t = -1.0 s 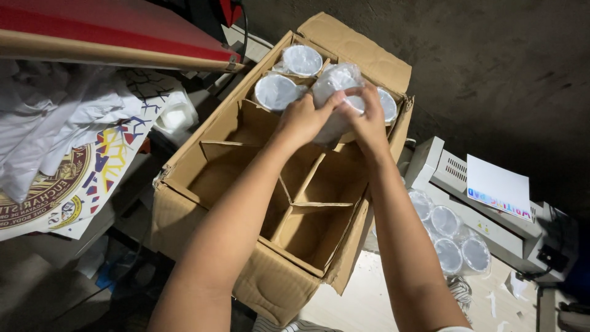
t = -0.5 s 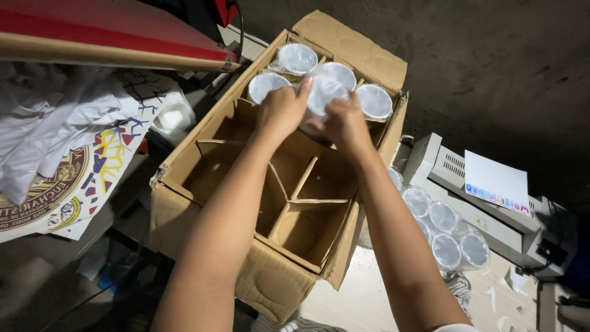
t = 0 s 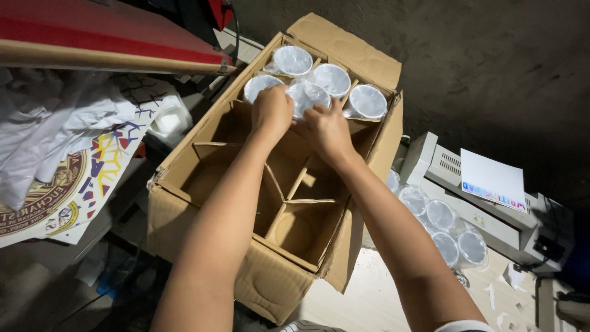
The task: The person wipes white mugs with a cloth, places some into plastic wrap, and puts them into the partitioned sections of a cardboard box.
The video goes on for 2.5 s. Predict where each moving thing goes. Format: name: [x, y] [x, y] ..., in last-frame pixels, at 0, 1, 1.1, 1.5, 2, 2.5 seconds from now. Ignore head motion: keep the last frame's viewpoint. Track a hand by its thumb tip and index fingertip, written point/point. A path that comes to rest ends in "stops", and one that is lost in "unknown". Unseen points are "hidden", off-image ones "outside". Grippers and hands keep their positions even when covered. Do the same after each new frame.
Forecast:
white mug in plastic wrap: [307, 98] [306, 108] [309, 111] [304, 114] [301, 118] hidden
left hand: [287, 92]/[286, 91] [286, 103]/[291, 98] [287, 100]/[290, 100] [291, 105]/[290, 102] [299, 124]/[293, 132] [474, 317]/[470, 294]
right hand: [306, 125]/[307, 120] [299, 128]/[307, 129] [304, 134]/[303, 132] [291, 137]/[301, 138] [381, 207]/[385, 196] [487, 275]/[489, 268]

